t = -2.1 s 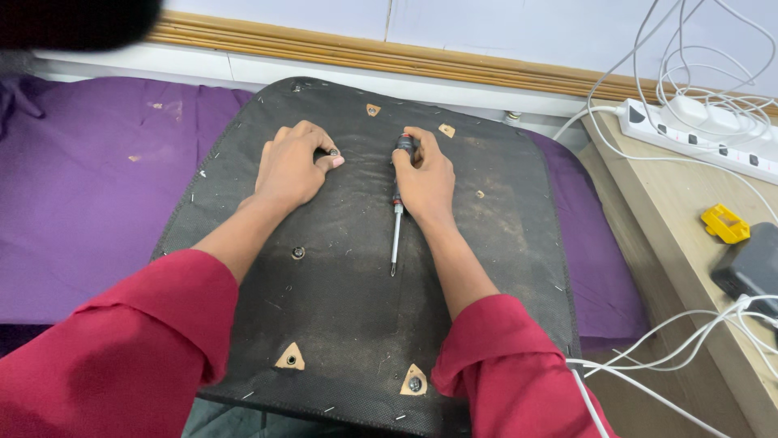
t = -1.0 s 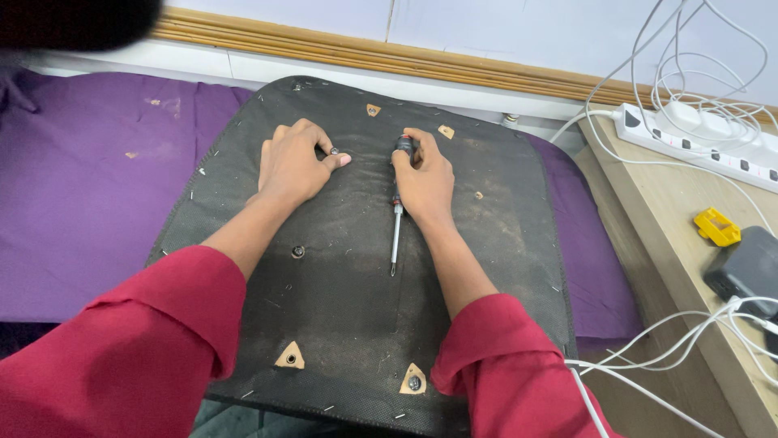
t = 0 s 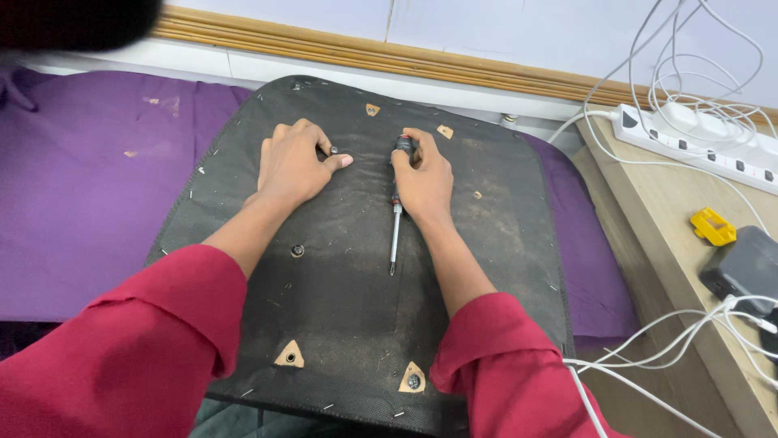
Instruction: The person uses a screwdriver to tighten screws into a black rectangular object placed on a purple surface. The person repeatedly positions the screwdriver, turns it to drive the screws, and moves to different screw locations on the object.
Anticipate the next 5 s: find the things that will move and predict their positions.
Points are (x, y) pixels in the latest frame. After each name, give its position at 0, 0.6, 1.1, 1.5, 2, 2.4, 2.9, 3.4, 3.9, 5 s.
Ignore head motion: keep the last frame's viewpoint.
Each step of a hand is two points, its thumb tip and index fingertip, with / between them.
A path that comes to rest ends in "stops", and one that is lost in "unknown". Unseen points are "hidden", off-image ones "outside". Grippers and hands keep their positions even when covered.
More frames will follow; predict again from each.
left hand: (344, 163)/(322, 159) (342, 162)/(322, 161) (346, 159)/(338, 153) (345, 159)/(331, 153) (348, 164)/(325, 152) (347, 161)/(335, 149) (345, 158)/(329, 152) stops
right hand: (399, 155)/(408, 134) (398, 154)/(407, 133) (398, 155)/(407, 134) (397, 154)/(405, 133) (421, 148)/(428, 130) (420, 145)/(428, 129) (413, 148)/(421, 130) (413, 149)/(420, 132) (409, 149)/(417, 131) (406, 150)/(415, 133)

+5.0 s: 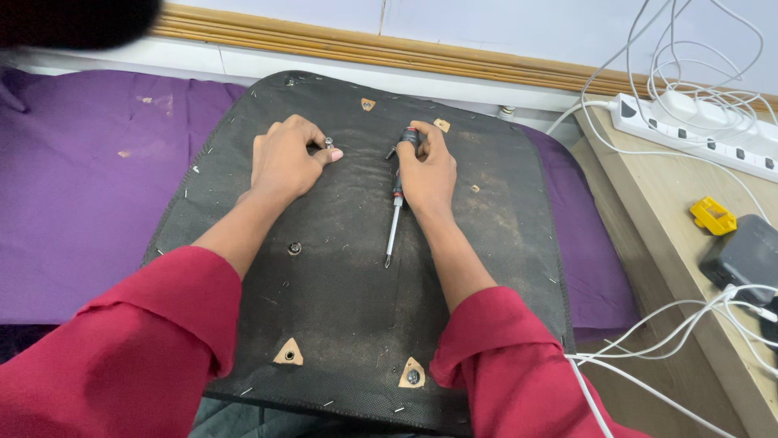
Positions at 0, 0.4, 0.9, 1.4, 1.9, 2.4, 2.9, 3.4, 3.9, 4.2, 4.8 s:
screwdriver with black and red handle: (399, 195) (399, 194) (398, 194) (398, 194) (397, 193) (397, 194) (396, 194) (396, 194) (396, 191) (401, 183) (413, 40)
dark metal screw: (328, 144) (328, 143) (329, 145) (328, 143) (328, 143) (329, 145) (328, 142) (317, 139) (359, 131) (385, 160) (385, 160)
left hand: (340, 153)/(323, 147) (339, 155)/(320, 152) (340, 156)/(332, 143) (338, 156)/(320, 151) (339, 154)/(327, 144) (342, 158)/(325, 145) (339, 154)/(321, 150) (336, 150)/(317, 149) (369, 139)/(362, 128) (366, 136)/(360, 127) (364, 118)/(365, 100)
right hand: (404, 144)/(412, 127) (404, 145)/(413, 128) (403, 144)/(412, 127) (403, 147)/(412, 127) (402, 145)/(410, 128) (402, 146)/(411, 128) (402, 146)/(410, 128) (402, 146)/(410, 129) (406, 142)/(417, 128) (406, 131)/(418, 117) outside

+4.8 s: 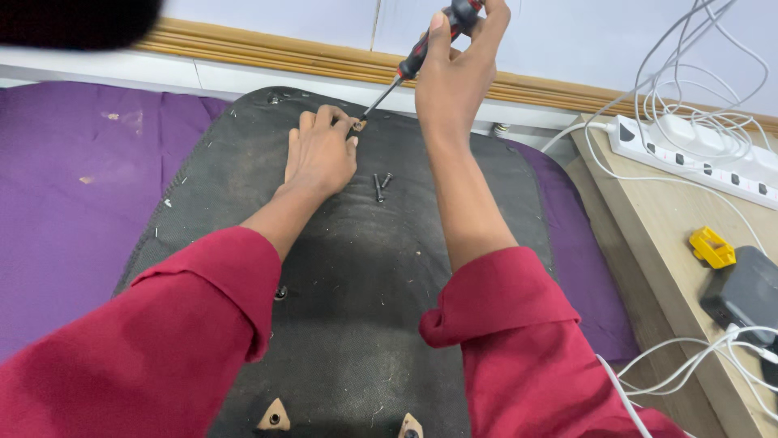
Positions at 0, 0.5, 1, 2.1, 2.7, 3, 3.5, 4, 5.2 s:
screwdriver with black and red handle: (410, 66) (390, 68) (380, 56) (362, 55) (371, 54) (373, 58) (382, 63) (385, 57) (377, 53)
left hand: (355, 142)/(356, 122) (355, 142)/(356, 122) (356, 143)/(356, 123) (354, 140)/(351, 120) stops
right hand: (439, 20)/outside (403, 33)/outside (380, 20)/outside (354, 15)/outside (373, 16)/outside (381, 30)/outside (391, 33)/outside (394, 34)/outside (380, 26)/outside

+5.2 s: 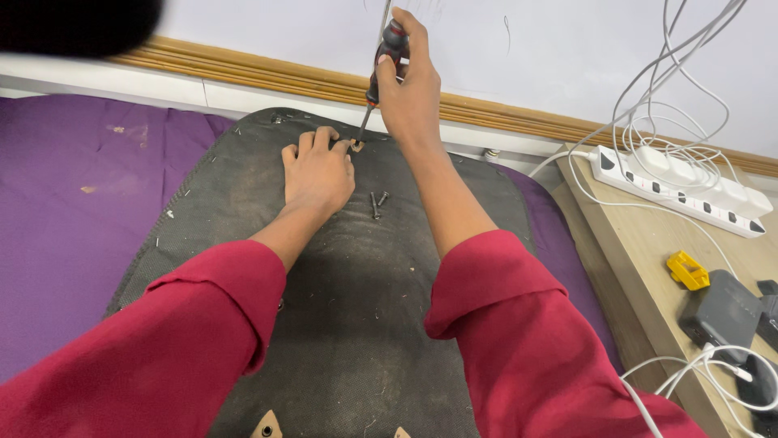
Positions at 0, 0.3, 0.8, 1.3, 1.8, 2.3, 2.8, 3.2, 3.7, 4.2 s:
right hand: (381, 60)/(396, 11) (377, 57)/(389, 6) (379, 58)/(395, 14) (386, 65)/(407, 12) (389, 66)/(398, 16) (368, 59)/(390, 12) (367, 64)/(386, 12) (373, 71)/(398, 22) (390, 74)/(408, 24) (386, 76)/(404, 30)

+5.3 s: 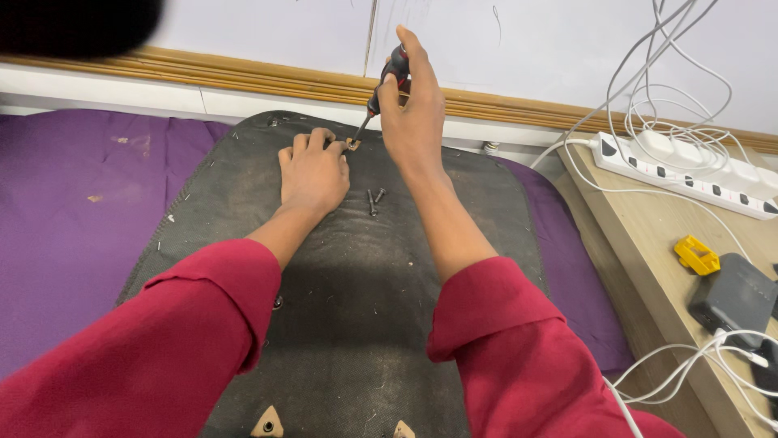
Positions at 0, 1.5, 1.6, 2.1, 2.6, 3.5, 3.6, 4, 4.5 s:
screwdriver with black and red handle: (378, 96) (389, 215) (386, 215) stops
left hand: (342, 162)/(343, 146) (355, 147)/(360, 143) (349, 143)/(357, 147) (363, 144)/(353, 143) (360, 152)/(359, 143) (361, 147)/(358, 144) (362, 148)/(350, 147) (364, 148)/(351, 149) (362, 146)/(361, 146)
right hand: (388, 76)/(402, 26) (398, 166)/(416, 151) stops

